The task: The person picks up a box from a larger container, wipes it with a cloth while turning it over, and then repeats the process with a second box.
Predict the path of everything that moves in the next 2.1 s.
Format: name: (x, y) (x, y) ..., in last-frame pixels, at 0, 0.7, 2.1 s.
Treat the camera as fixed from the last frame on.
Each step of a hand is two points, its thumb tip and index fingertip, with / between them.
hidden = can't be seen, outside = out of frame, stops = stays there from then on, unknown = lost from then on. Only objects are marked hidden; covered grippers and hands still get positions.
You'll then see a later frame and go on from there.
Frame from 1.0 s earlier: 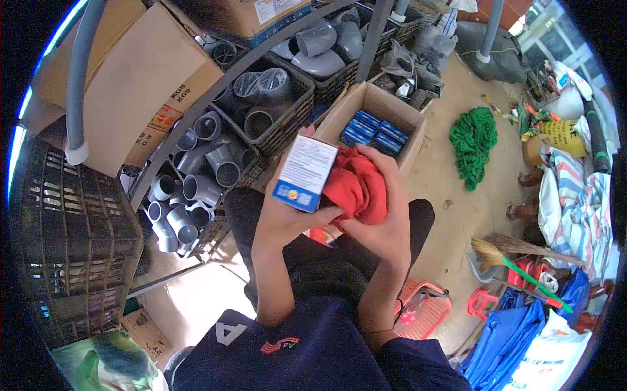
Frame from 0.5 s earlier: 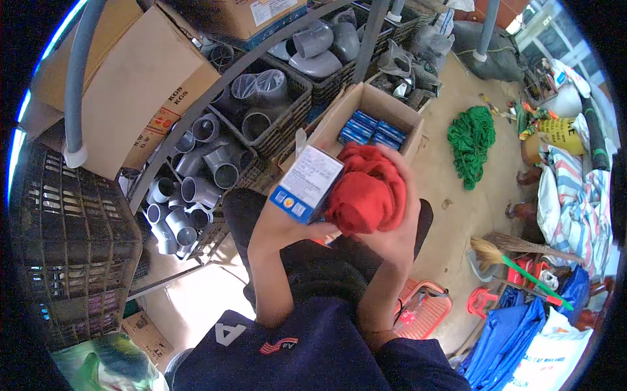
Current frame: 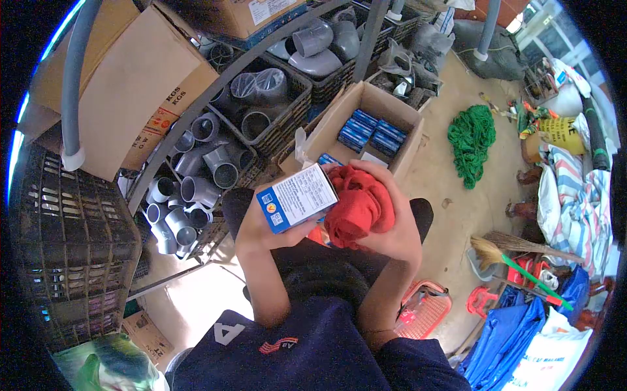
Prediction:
small blue and white box: (297, 198) (305, 194) (298, 169)
red cloth: (358, 205) (363, 199) (382, 179)
left hand: (317, 214)/(322, 177) (306, 218)/(303, 172) (314, 178)/(299, 153)
right hand: (348, 233)/(357, 165) (348, 236)/(368, 156) (378, 202)/(395, 151)

